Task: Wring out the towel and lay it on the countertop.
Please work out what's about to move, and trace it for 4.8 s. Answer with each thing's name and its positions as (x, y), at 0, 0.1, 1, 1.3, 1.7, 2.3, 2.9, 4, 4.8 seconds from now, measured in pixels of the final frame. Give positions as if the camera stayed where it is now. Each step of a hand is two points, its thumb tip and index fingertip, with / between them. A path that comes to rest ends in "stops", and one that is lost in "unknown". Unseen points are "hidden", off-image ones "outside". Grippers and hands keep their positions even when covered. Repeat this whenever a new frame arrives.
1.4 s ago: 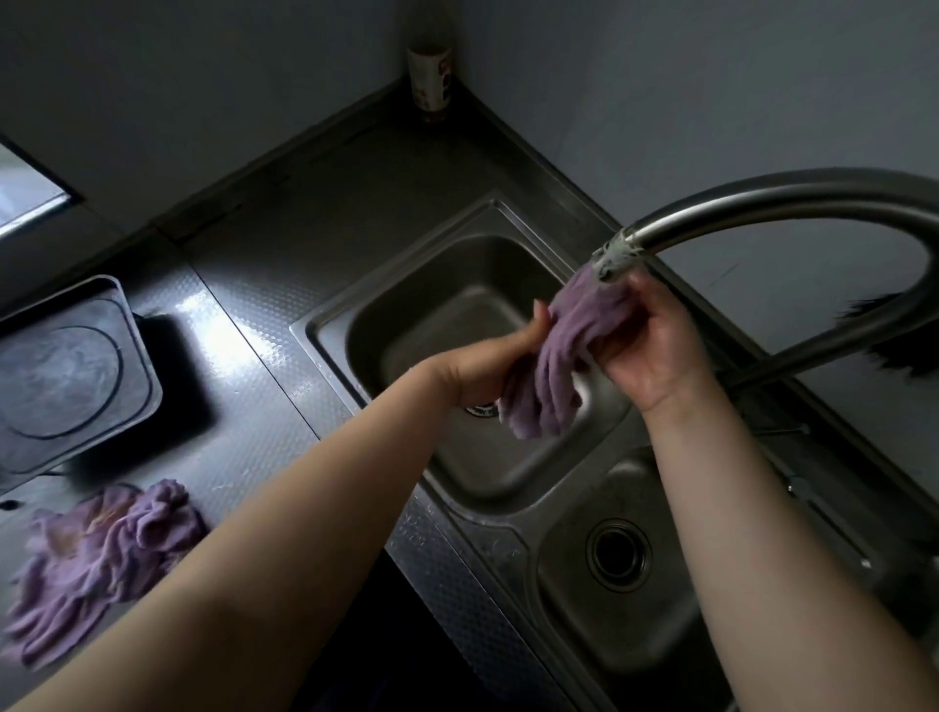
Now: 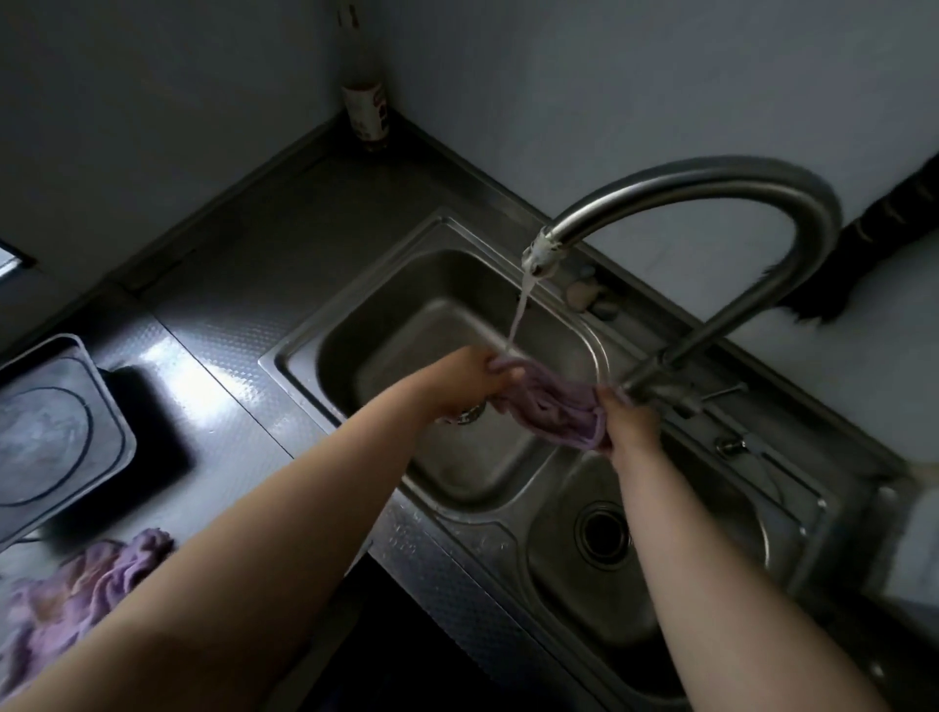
purple towel: (552, 402) (578, 415) (477, 393) (451, 372) (457, 395) (483, 382) (435, 403) (508, 398) (483, 390)
left hand: (527, 376)/(512, 383) (551, 415)/(532, 396) (442, 337)/(506, 391) (471, 393)/(484, 388) (447, 430)/(443, 422) (465, 347)/(463, 330) (471, 448)/(431, 441) (490, 391)/(515, 333) (511, 367)/(529, 428)
right hand: (592, 382)/(601, 399) (626, 383)/(667, 403) (474, 401)/(473, 373) (497, 404)/(500, 344) (476, 399)/(468, 347) (454, 384)/(453, 372) (452, 372)/(452, 354) (470, 404)/(469, 400) (505, 388)/(484, 318)

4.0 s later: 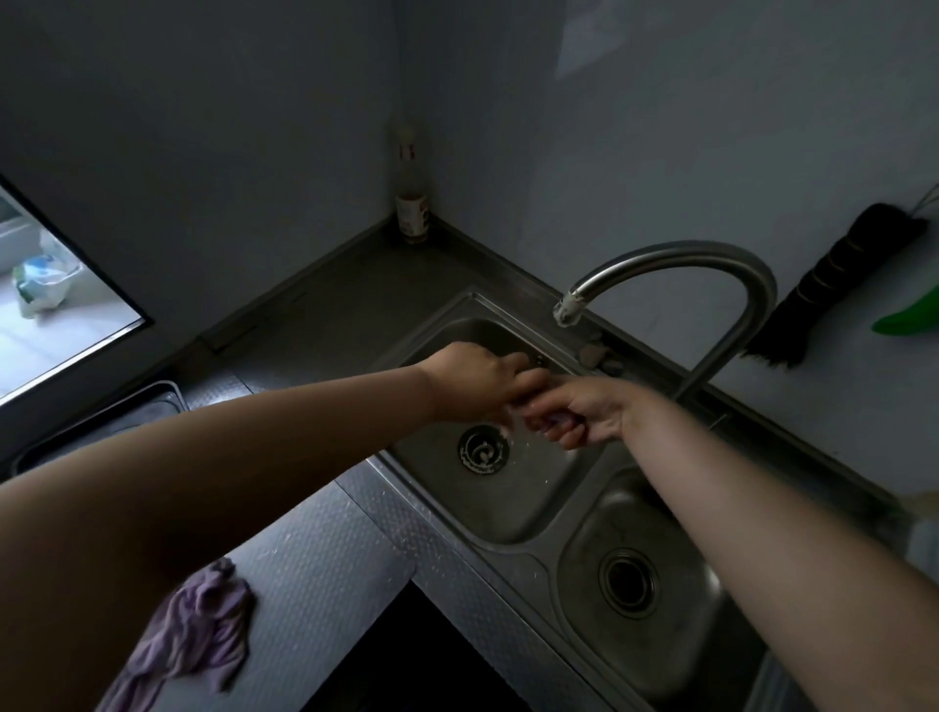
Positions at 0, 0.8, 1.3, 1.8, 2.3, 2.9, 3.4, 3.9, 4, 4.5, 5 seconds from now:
purple towel: (546, 411) (527, 402) (534, 389) (535, 403) (536, 403) (530, 384) (529, 386) (523, 406) (505, 406) (445, 388) (246, 433)
left hand: (531, 407)/(548, 364) (551, 378)/(566, 424) (528, 393)/(529, 362) (544, 390)/(544, 369) (551, 394)/(548, 370) (527, 422)/(518, 369) (500, 362)/(507, 350) (450, 292)/(469, 319) (449, 326)/(452, 324) (380, 380)/(382, 389) (157, 343)/(169, 373)
right hand: (517, 415)/(517, 410) (543, 404)/(526, 351) (538, 392)/(545, 388) (512, 427)/(530, 426) (510, 428)/(529, 426) (530, 389)/(532, 367) (524, 386)/(519, 351) (517, 394)/(510, 398) (526, 396)/(516, 393) (443, 372)/(427, 332) (288, 386)/(293, 377)

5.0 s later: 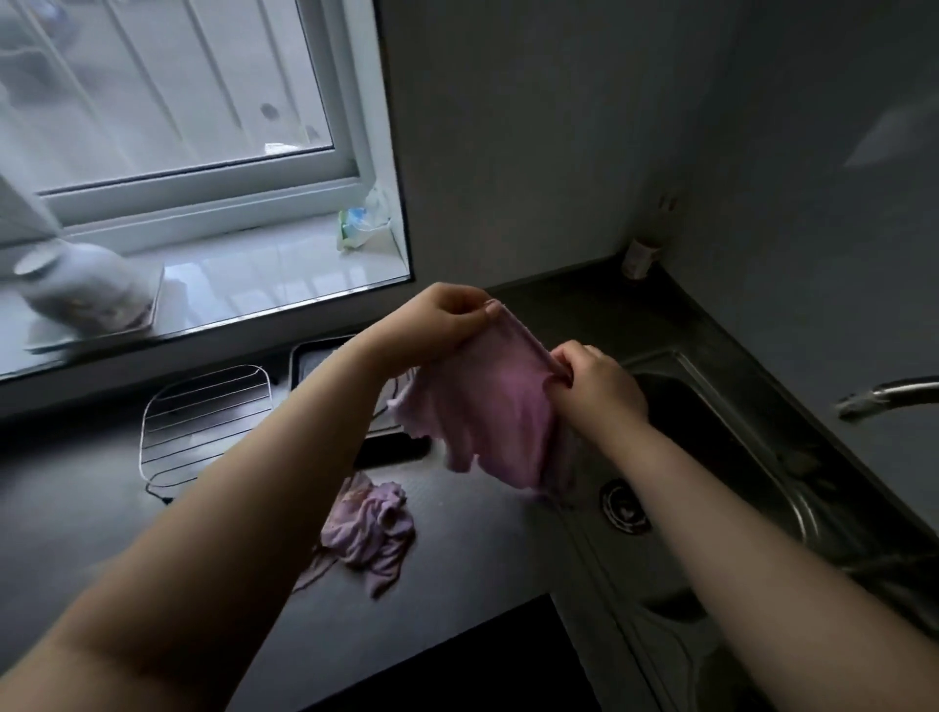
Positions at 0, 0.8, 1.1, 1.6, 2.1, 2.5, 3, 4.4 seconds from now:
purple towel: (489, 396) (352, 377) (308, 359) (289, 335) (298, 333) (312, 406) (321, 398) (321, 398)
stained purple towel: (364, 529) (364, 529) (364, 529) (364, 529) (364, 529) (364, 529) (364, 529) (350, 551)
left hand: (493, 303)/(493, 328) (184, 359)/(137, 357) (37, 366)/(49, 359) (4, 312)/outside (46, 378)/(84, 358) (96, 484)/(116, 469) (109, 489)/(106, 474) (309, 437)/(311, 437)
right hand: (546, 372)/(547, 366) (424, 279)/(424, 274) (403, 274)/(397, 268) (373, 245)/(376, 245) (401, 293)/(396, 287) (435, 403)/(419, 393) (428, 399)/(432, 388) (354, 516)/(366, 498)

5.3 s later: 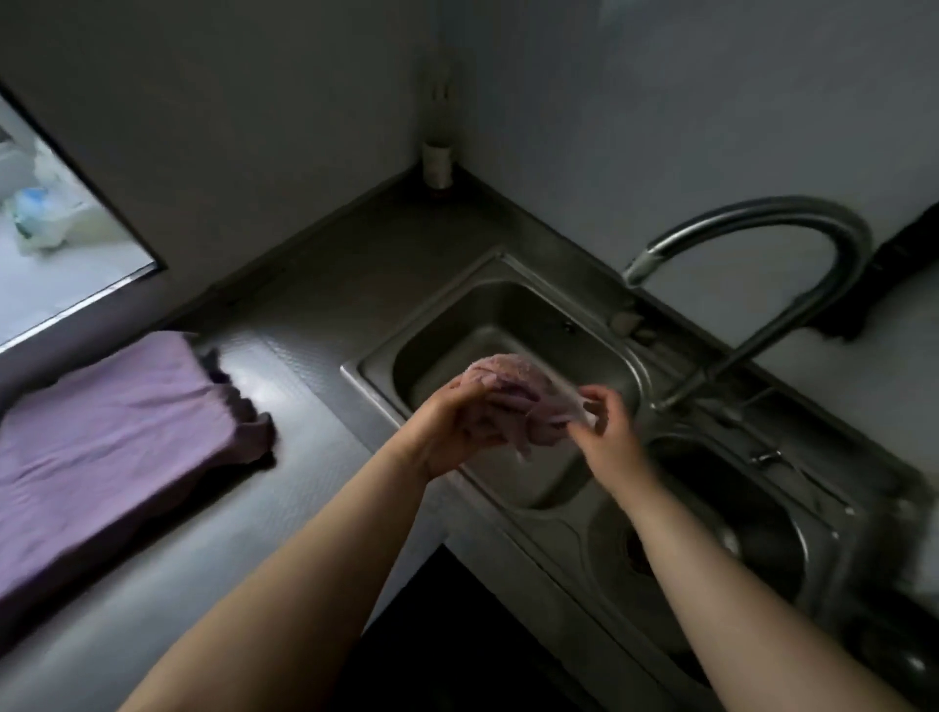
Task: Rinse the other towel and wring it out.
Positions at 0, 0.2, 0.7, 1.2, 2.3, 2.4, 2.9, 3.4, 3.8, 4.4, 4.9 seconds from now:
stained purple towel: (516, 399) (582, 367) (624, 348) (635, 340) (605, 350) (614, 350) (608, 409) (609, 383) (590, 393) (601, 361) (582, 379)
metal faucet lever: (756, 398) (778, 396) (785, 385) (789, 394) (775, 397) stops
left hand: (508, 388)/(527, 387) (574, 372)/(600, 351) (609, 357)/(618, 330) (619, 349)/(613, 315) (580, 326)/(573, 329) (585, 315)/(580, 324) (595, 314)/(608, 326) (600, 307)/(613, 320) (576, 301)/(587, 325) (586, 293)/(608, 320) (545, 323)/(566, 334)
right hand: (581, 416)/(593, 391) (763, 391)/(778, 400) (779, 385)/(773, 395) (790, 390)/(781, 400) (668, 298)/(651, 315) (673, 291)/(648, 305) (607, 296)/(594, 321) (605, 286)/(595, 307) (588, 302)/(575, 328) (610, 296)/(589, 319) (587, 310)/(573, 332)

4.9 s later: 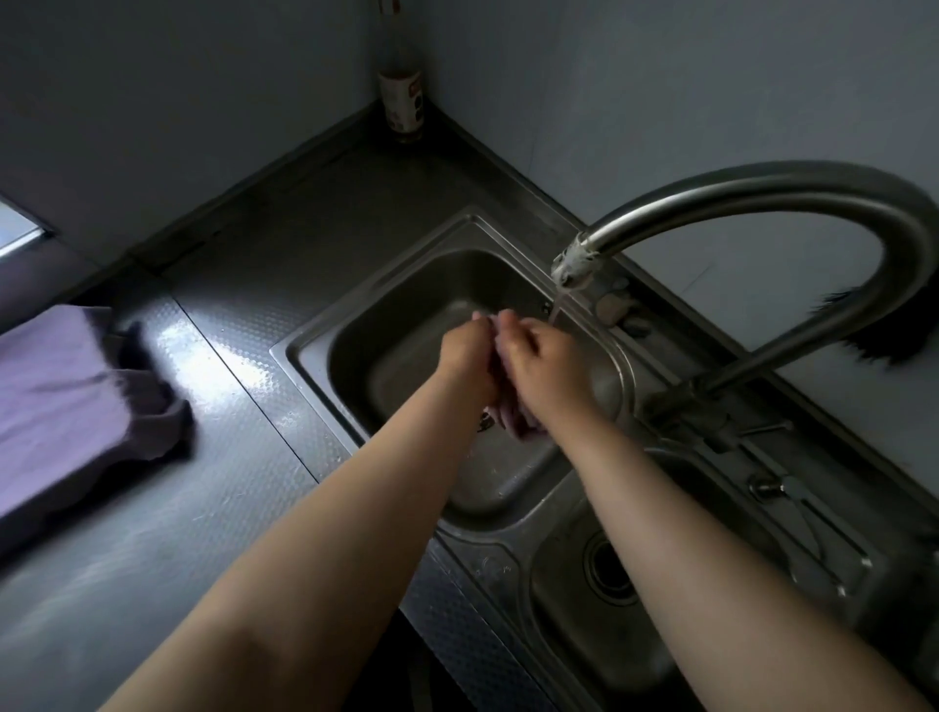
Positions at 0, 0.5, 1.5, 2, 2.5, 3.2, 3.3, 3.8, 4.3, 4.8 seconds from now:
stained purple towel: (509, 396) (553, 410) (519, 427) (534, 365) (515, 382) (522, 392) (545, 400) (508, 397) (527, 358) (544, 390)
left hand: (480, 317)/(507, 330) (541, 307)/(556, 322) (521, 308)/(545, 326) (523, 335)/(522, 334) (489, 294)/(515, 321) (519, 295)/(537, 314) (551, 305)/(565, 327) (525, 305)/(536, 324) (496, 300)/(514, 313) (536, 303)/(549, 324)
right hand: (513, 311)/(500, 336) (536, 287)/(524, 315) (528, 306)/(508, 339) (567, 282)/(546, 318) (535, 300)/(512, 336) (532, 293)/(517, 326) (552, 286)/(542, 311) (529, 300)/(513, 329) (548, 326)/(535, 328) (532, 285)/(523, 313)

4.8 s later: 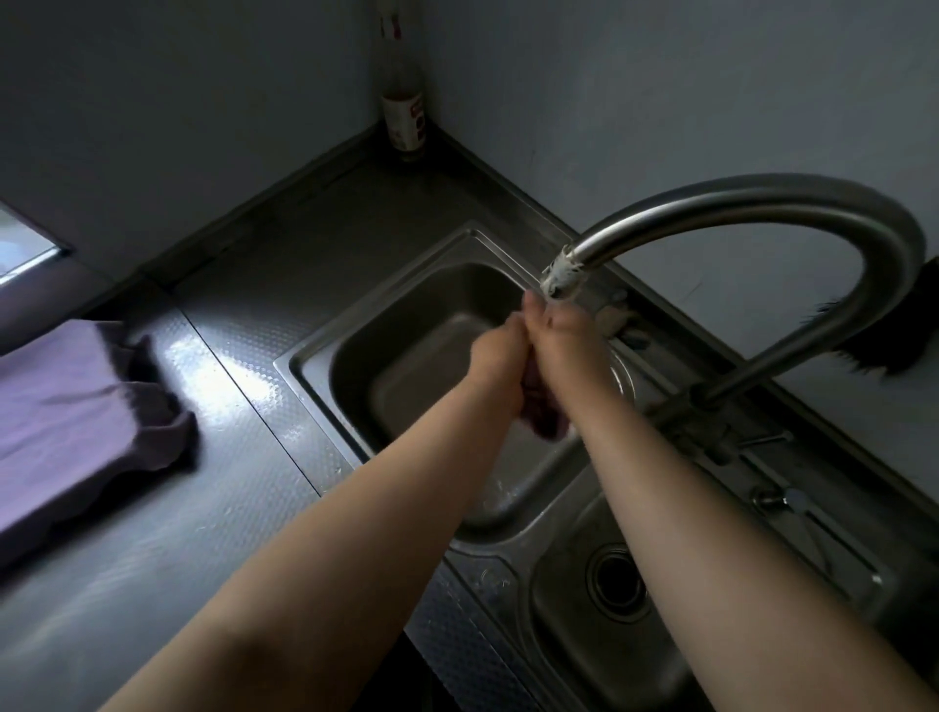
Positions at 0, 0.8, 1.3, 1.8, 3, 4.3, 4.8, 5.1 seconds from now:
stained purple towel: (540, 399) (533, 372) (521, 351) (515, 426) (522, 364) (525, 383) (531, 350) (531, 386)
left hand: (532, 313)/(545, 334) (522, 307)/(546, 330) (486, 322)/(500, 325) (523, 317)/(538, 335) (505, 321)/(509, 332) (514, 310)/(528, 341) (483, 323)/(499, 337) (520, 308)/(537, 335)
right hand: (526, 295)/(518, 323) (554, 293)/(546, 321) (569, 303)/(549, 307) (523, 326)/(509, 353) (542, 307)/(532, 326) (523, 311)/(516, 354) (572, 300)/(554, 309) (530, 299)/(521, 334)

